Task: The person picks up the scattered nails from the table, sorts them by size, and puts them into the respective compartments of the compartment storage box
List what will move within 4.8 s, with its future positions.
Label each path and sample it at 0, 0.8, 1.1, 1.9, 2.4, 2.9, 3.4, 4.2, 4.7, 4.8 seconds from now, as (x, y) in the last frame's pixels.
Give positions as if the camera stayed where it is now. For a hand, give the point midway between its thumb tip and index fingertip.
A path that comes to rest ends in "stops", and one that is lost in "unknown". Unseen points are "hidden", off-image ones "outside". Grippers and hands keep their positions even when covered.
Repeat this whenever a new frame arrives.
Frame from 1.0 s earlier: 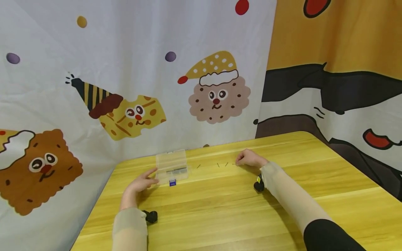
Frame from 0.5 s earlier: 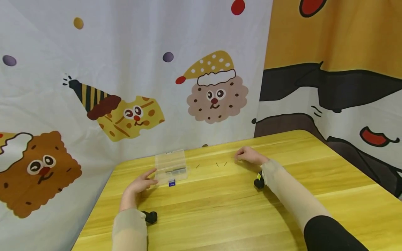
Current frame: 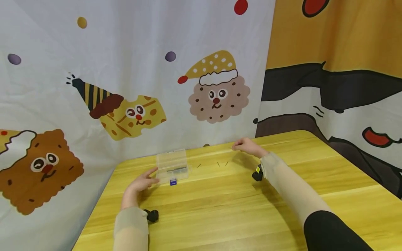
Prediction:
small metal nail: (232, 150) (225, 152) (222, 154) (210, 157) (196, 162) (188, 165) (183, 168) hidden hidden hidden
right hand: (234, 149) (226, 151) (223, 153) (211, 157) (196, 163) (188, 166) (185, 170) (202, 157) (224, 156) (227, 157)

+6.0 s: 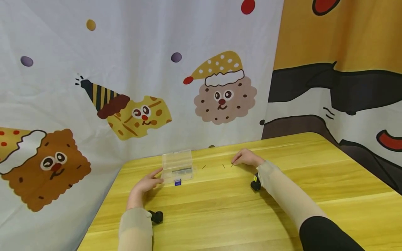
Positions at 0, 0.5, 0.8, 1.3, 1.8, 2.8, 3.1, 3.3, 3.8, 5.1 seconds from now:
small metal nail: (232, 165) (232, 165) (230, 161) (224, 154) (209, 158) (191, 166) (190, 168) (189, 169) (188, 172) hidden
right hand: (233, 164) (233, 164) (231, 159) (225, 152) (211, 157) (192, 166) (190, 169) (190, 169) (189, 171) (221, 161)

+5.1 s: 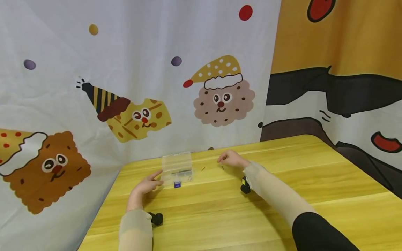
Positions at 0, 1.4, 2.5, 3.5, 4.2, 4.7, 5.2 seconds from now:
small metal nail: (222, 168) (223, 168) (222, 164) (203, 162) (190, 169) (186, 174) hidden
right hand: (220, 162) (223, 168) (223, 163) (205, 162) (191, 170) (187, 175) (194, 166)

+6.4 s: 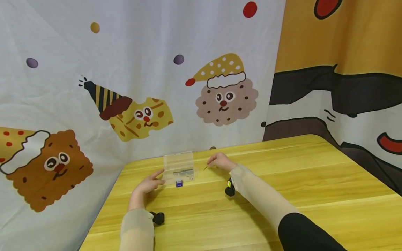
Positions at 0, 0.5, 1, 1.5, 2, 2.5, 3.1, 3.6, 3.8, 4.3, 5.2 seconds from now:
small metal nail: (205, 168) (205, 168) (205, 168) (205, 168) (206, 168) (206, 165) (200, 163) (194, 165) (192, 167) (188, 171) (189, 173)
right hand: (208, 165) (207, 167) (206, 167) (206, 168) (207, 168) (208, 165) (202, 163) (196, 165) (193, 167) (190, 173) (190, 172)

